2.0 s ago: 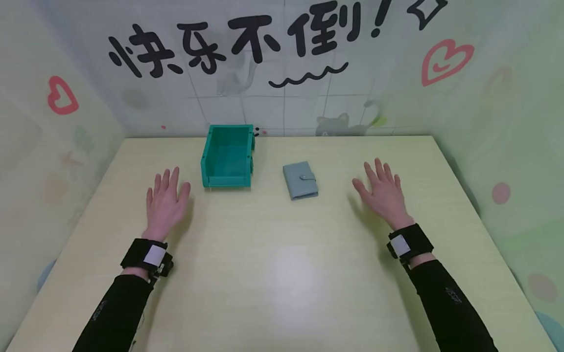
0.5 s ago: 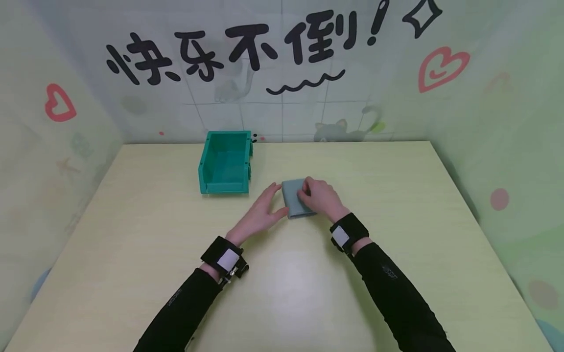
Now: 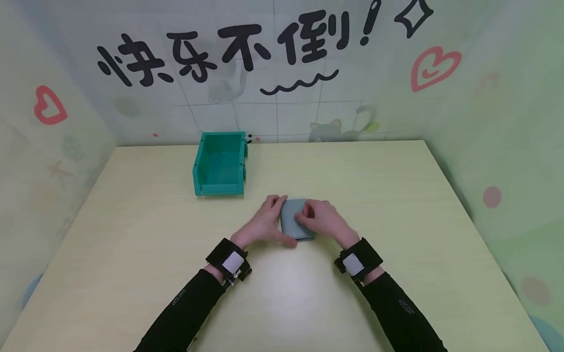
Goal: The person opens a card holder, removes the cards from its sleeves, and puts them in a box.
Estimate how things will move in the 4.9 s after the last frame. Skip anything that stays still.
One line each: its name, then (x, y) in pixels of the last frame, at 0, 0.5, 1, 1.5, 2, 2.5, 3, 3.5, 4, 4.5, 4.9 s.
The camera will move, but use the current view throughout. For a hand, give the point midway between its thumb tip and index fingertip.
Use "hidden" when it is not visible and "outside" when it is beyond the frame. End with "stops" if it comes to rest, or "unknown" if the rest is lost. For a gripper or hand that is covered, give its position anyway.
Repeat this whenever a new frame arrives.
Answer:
gray-blue card holder: (297, 219) (297, 221) (297, 220) (297, 221) (299, 221) (300, 221) (301, 221) (305, 222) (299, 225) (288, 223) (284, 223)
left hand: (288, 215) (289, 219) (290, 219) (291, 219) (292, 219) (291, 220) (298, 216) (314, 222) (297, 208) (266, 210) (258, 216)
right hand: (297, 216) (297, 219) (297, 217) (299, 217) (306, 214) (322, 212) (332, 220) (332, 218) (326, 219) (315, 220) (296, 212)

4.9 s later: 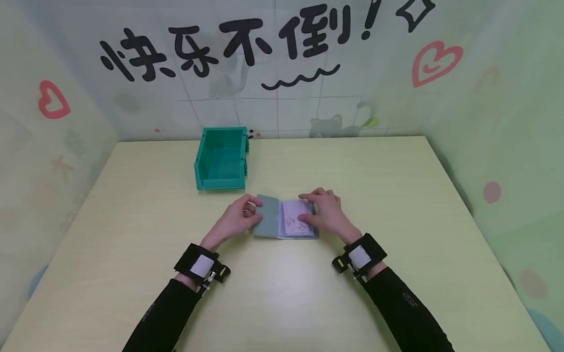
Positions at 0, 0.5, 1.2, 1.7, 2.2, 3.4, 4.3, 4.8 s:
teal plastic box: (221, 159) (221, 159) (228, 157) (259, 158) (267, 157) stops
left hand: (259, 211) (237, 190) (209, 171) (236, 169) (245, 169) (281, 214) stops

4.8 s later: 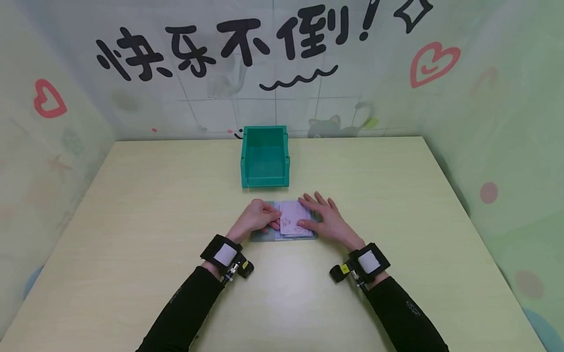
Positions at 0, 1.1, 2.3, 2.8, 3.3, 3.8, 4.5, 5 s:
pink patterned card: (293, 219) (277, 218) (267, 161) (275, 164) (267, 162) (268, 164) (272, 165) (271, 167)
left hand: (278, 215) (267, 213) (261, 159) (270, 167) (275, 175) (277, 176) (277, 179) (271, 174)

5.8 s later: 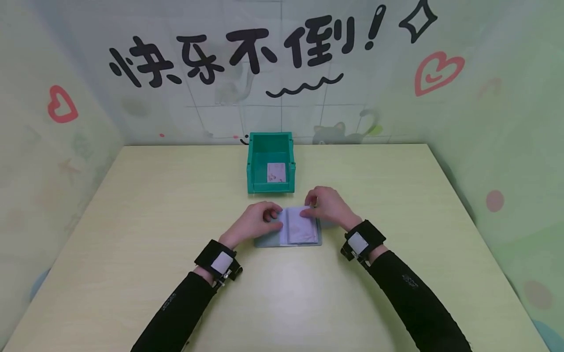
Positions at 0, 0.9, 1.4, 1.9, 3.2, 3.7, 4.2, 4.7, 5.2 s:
pink patterned card: hidden (303, 228) (303, 228) (303, 228) (303, 228) (300, 225) (299, 225) (297, 225) (288, 225)
left hand: (279, 217) (278, 213) (279, 214) (267, 214) (284, 214) (283, 214) (282, 214) (282, 214) (276, 214)
right hand: (299, 209) (290, 204) (279, 206) (285, 207) (302, 215) stops

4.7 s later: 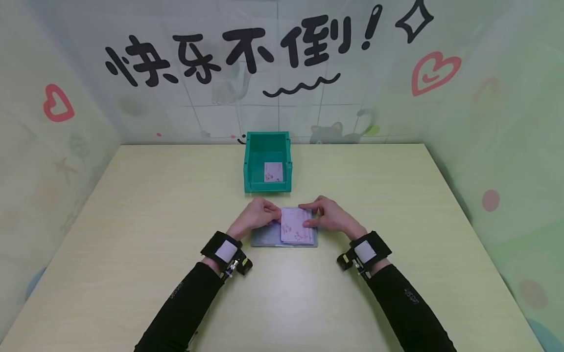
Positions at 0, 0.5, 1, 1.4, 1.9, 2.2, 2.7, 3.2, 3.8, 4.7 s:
pink patterned card: (293, 225) (285, 225) (262, 199) (270, 169) (273, 168) stops
left hand: (278, 213) (273, 214) (257, 189) (262, 162) (270, 163) (271, 173) (272, 179) (275, 186) (280, 217) (280, 211)

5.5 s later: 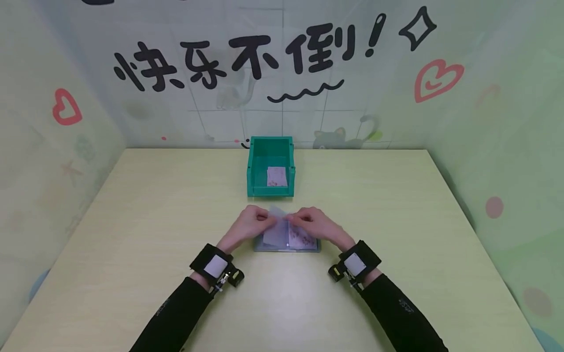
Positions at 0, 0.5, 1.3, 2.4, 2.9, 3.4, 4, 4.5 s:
pink patterned card: (302, 234) (302, 234) (302, 234) (300, 231) (297, 231) (293, 231) (277, 227) (271, 211)
left hand: (272, 223) (266, 227) (285, 219) (284, 222) (281, 220) (282, 221) (270, 215) (265, 199)
right hand: (285, 219) (300, 218) stops

